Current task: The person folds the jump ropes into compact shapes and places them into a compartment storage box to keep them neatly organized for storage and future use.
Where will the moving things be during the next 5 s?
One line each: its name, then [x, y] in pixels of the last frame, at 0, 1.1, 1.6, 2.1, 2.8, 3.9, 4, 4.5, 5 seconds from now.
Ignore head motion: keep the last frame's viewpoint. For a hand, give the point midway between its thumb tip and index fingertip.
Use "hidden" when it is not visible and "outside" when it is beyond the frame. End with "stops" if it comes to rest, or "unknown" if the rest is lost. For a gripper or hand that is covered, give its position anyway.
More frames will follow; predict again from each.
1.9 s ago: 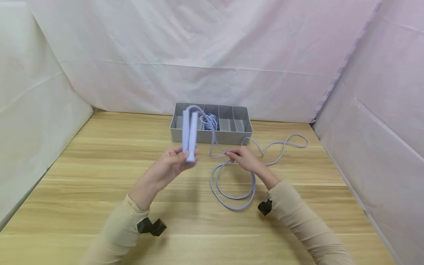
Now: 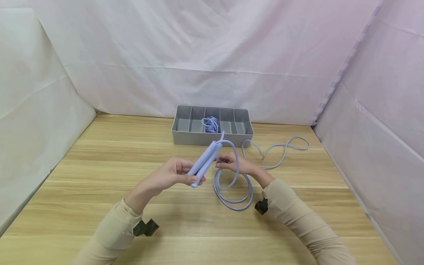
lavender jump rope: [205, 162] [203, 170] [192, 166] [185, 160] [182, 150] [168, 133] [171, 135] [191, 146] [191, 172]
left hand: [201, 178] [199, 186] [191, 181] [184, 174] [183, 163] [174, 139] [176, 141] [191, 157] [187, 177]
right hand: [217, 165] [207, 156] [214, 149] [214, 153] [213, 149] [211, 165] [210, 169] [206, 178] [199, 171]

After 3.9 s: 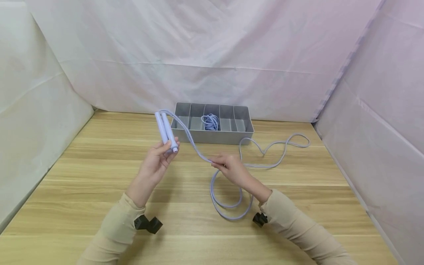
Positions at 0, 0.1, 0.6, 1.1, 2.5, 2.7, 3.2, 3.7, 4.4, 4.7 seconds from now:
lavender jump rope: [166, 132] [170, 133] [190, 145] [190, 171] [186, 153] [182, 150] [165, 136] [169, 137] [195, 168] [201, 178]
left hand: [172, 138] [175, 140] [190, 155] [186, 176] [182, 161] [179, 159] [163, 147] [161, 150] [175, 180] [179, 183]
right hand: [210, 163] [210, 168] [205, 177] [198, 171] [205, 164] [205, 166] [211, 164] [208, 162] [204, 158] [201, 151]

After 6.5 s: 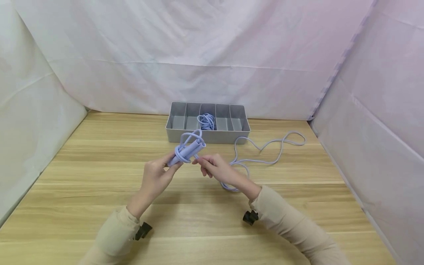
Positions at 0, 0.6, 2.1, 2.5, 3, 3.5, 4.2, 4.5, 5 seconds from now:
lavender jump rope: [188, 152] [169, 140] [188, 172] [203, 191] [204, 177] [192, 159] [165, 143] [154, 139] [143, 136]
left hand: [180, 158] [168, 150] [175, 180] [190, 196] [193, 183] [184, 166] [161, 152] [151, 147] [140, 144]
right hand: [195, 163] [201, 174] [206, 183] [204, 165] [205, 173] [202, 178] [206, 180] [211, 172] [215, 174]

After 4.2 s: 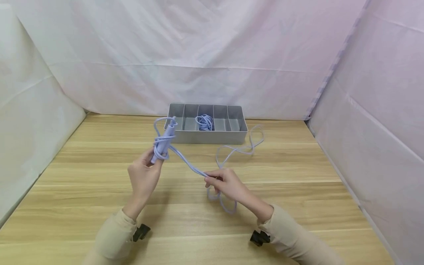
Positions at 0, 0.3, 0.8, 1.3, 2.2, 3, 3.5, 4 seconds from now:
lavender jump rope: [164, 142] [153, 138] [142, 136] [141, 135] [188, 170] [209, 195] [214, 196] [205, 173]
left hand: [160, 151] [149, 147] [139, 143] [135, 143] [176, 174] [195, 198] [199, 196] [191, 176]
right hand: [204, 179] [209, 171] [213, 173] [210, 183] [207, 163] [209, 148] [209, 158] [208, 173]

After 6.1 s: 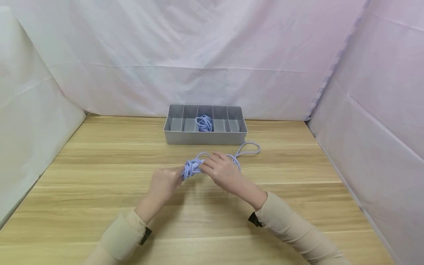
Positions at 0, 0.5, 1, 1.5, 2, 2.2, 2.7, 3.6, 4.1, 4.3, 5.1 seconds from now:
lavender jump rope: [192, 168] [207, 193] [209, 199] [200, 168] [195, 160] [191, 153] [187, 150] [164, 150] [199, 200] [202, 207] [195, 171]
left hand: [182, 175] [193, 193] [196, 198] [189, 175] [186, 167] [182, 162] [174, 157] [153, 157] [186, 199] [190, 204] [178, 174]
right hand: [201, 169] [203, 169] [202, 174] [199, 160] [198, 164] [196, 160] [190, 165] [196, 179] [195, 171] stops

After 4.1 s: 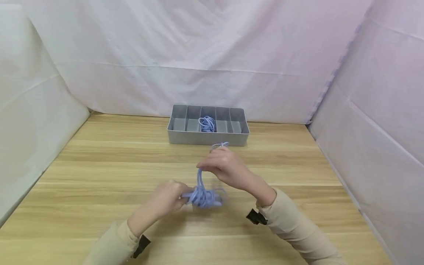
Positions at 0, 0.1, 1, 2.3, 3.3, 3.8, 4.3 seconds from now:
lavender jump rope: [203, 198] [206, 205] [199, 170] [168, 146] [165, 147] [193, 178] [204, 188]
left hand: [190, 198] [193, 202] [183, 173] [153, 153] [152, 154] [180, 181] [190, 187]
right hand: [200, 170] [201, 169] [200, 167] [199, 179] [215, 177] [215, 148] [212, 141]

